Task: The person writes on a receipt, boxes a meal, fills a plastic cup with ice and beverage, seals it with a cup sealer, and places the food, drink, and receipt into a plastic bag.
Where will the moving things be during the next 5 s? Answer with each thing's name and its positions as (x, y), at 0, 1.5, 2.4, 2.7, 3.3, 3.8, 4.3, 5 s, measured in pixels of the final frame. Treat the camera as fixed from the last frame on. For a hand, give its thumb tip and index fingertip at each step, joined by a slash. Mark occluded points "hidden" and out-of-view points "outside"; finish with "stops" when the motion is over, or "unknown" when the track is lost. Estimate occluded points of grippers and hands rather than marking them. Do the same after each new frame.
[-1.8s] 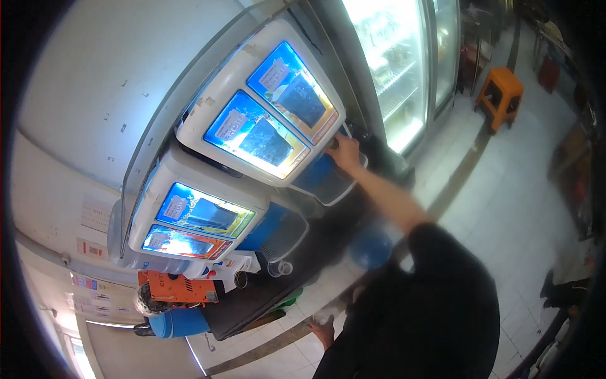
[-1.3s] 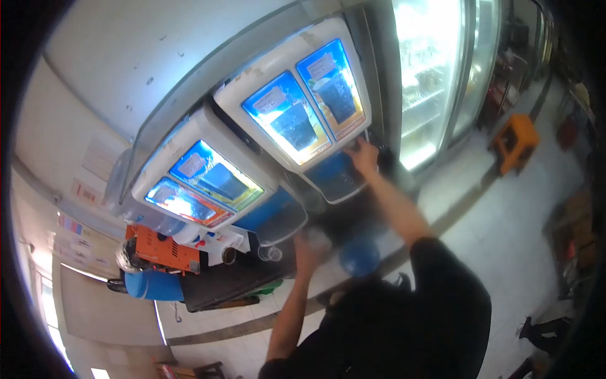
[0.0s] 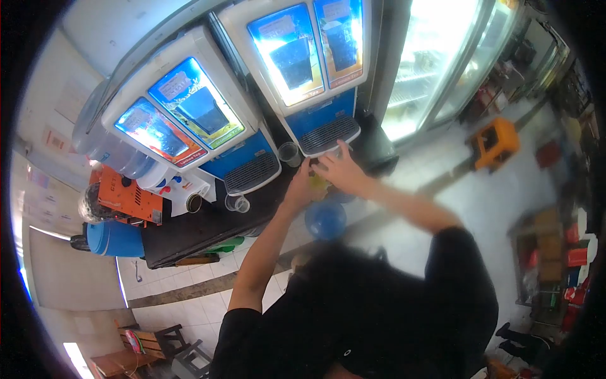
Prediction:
clear plastic drink cup: (318, 186) (291, 321) (269, 222) (282, 191) (287, 182) (280, 179) (188, 266) (112, 281)
small clear measuring cup: (319, 171) hidden hidden (330, 123) (296, 168) (296, 155) hidden hidden
left hand: (325, 191)/(307, 158) (297, 320)/(279, 321) (284, 228)/(248, 213) (293, 198)/(263, 176) (300, 190)/(268, 165) (290, 190)/(261, 163) (197, 268)/(172, 254) (121, 285)/(105, 279)
right hand: (330, 172)/(317, 165) (331, 103)/(339, 93) (330, 105)/(342, 100) (324, 126)/(330, 113) (305, 174)/(287, 164) (297, 167)/(290, 147) (306, 133)/(326, 113) (133, 236)/(133, 234)

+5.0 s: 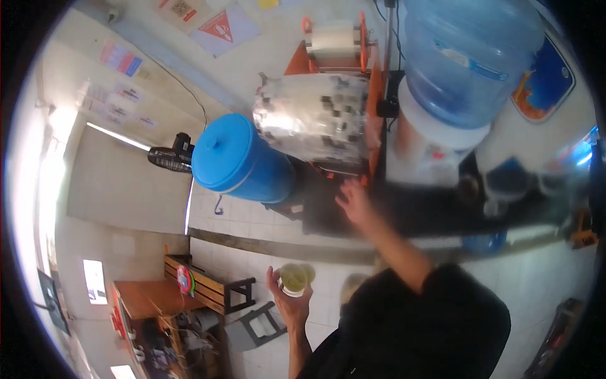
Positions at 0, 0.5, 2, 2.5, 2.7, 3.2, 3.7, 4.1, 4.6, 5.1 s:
clear plastic drink cup: (294, 279) (263, 216) (343, 178) stops
metal cup sealer tray: (341, 171) (335, 194) (355, 204) (348, 180) (341, 179) (325, 178) (325, 178) (325, 178) (325, 178) (335, 173)
cup sealer lever handle: (389, 38) (389, 38) (389, 38) (389, 38) (389, 38) (377, 86) (377, 170) (375, 155) (381, 83) (380, 19)
left hand: (308, 284)/(270, 269) (263, 231)/(251, 198) (323, 64)/(312, 29) (334, 149)/(334, 84) (326, 137)/(324, 74) (318, 138)/(310, 72) (328, 128)/(328, 81) (323, 133)/(321, 74) (321, 124)/(320, 70) (279, 103)/(263, 55)
right hand: (340, 195)/(337, 191) (330, 237)/(333, 228) (333, 225)/(352, 220) (354, 190)/(355, 186) (384, 90)/(399, 65) (342, 74)/(350, 89) (352, 258)/(341, 253) (350, 224)/(346, 219) (362, 161)/(377, 148) (346, 201)/(345, 189)

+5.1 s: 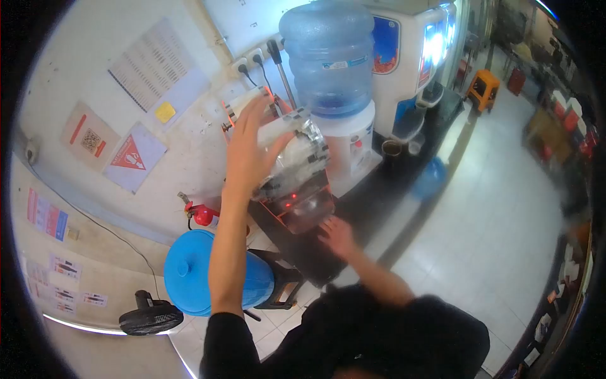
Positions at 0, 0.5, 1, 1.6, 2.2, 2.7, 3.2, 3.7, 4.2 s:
clear plastic drink cup: (315, 215) (315, 215) (305, 216) (427, 343) outside hidden hidden hidden hidden
metal cup sealer tray: (310, 212) (320, 223) (320, 233) hidden hidden hidden hidden hidden hidden
left hand: (286, 132)/(266, 101) (321, 237)/(299, 219) (315, 224)/(294, 204) (420, 360)/(439, 343) unknown
right hand: (333, 224)/(325, 219) (355, 225)/(344, 225) (343, 216)/(331, 215) outside unknown

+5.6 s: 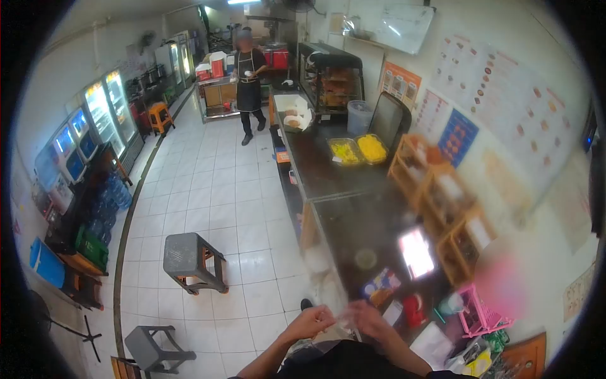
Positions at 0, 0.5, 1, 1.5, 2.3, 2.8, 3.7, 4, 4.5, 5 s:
small clear plastic bag: (336, 328) (339, 322) (332, 331) (327, 337) (339, 330) (333, 319) (327, 319) (326, 320) (328, 326) (330, 332)
left hand: (333, 322)/(332, 321) (334, 322)/(329, 318) (328, 331)/(330, 329) (322, 330)/(324, 331) (335, 325)/(333, 324) (330, 320)/(330, 319) (320, 320)/(318, 312) (323, 323)/(324, 313) (320, 330)/(322, 323) (321, 327)/(321, 325)
right hand: (359, 307)/(348, 308) (347, 316)/(347, 317) (340, 330)/(339, 331) (332, 330)/(330, 333) (344, 318)/(344, 321) (342, 318)/(340, 319) (336, 317)/(336, 317) (331, 322)/(332, 320) (332, 327)/(332, 323) (335, 327)/(332, 319)

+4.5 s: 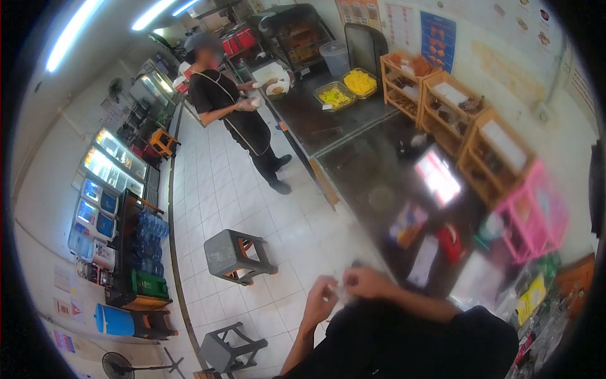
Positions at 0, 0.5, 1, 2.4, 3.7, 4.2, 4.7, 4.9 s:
small clear plastic bag: (341, 289) (343, 295) (334, 301) outside outside outside stops
left hand: (336, 294)/(335, 287) (335, 290)/(335, 289) (333, 296)/(329, 291) outside outside outside unknown
right hand: (346, 289)/(346, 284) (348, 288)/(346, 280) (336, 296)/(338, 288) outside outside outside stops

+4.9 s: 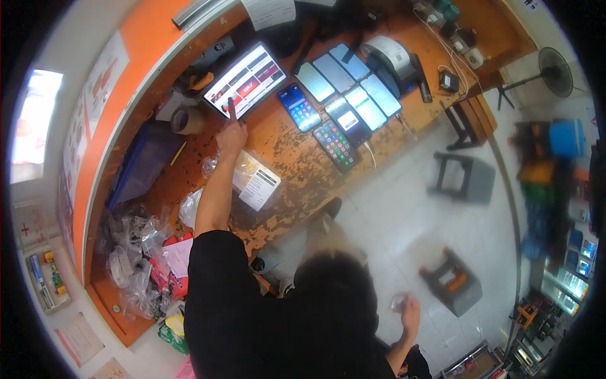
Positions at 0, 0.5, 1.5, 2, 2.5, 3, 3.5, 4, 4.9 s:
small clear plastic bag: (399, 303) (396, 300) (418, 285) (382, 366) outside outside outside outside outside
left hand: (241, 123)/(228, 100) (249, 116)/(244, 89) (400, 298)/(398, 293) (381, 370)/(381, 364) outside outside outside outside outside
right hand: (409, 296)/(400, 296) (406, 294)/(396, 294) (409, 300)/(409, 293) (372, 376)/(376, 375) outside outside outside outside outside

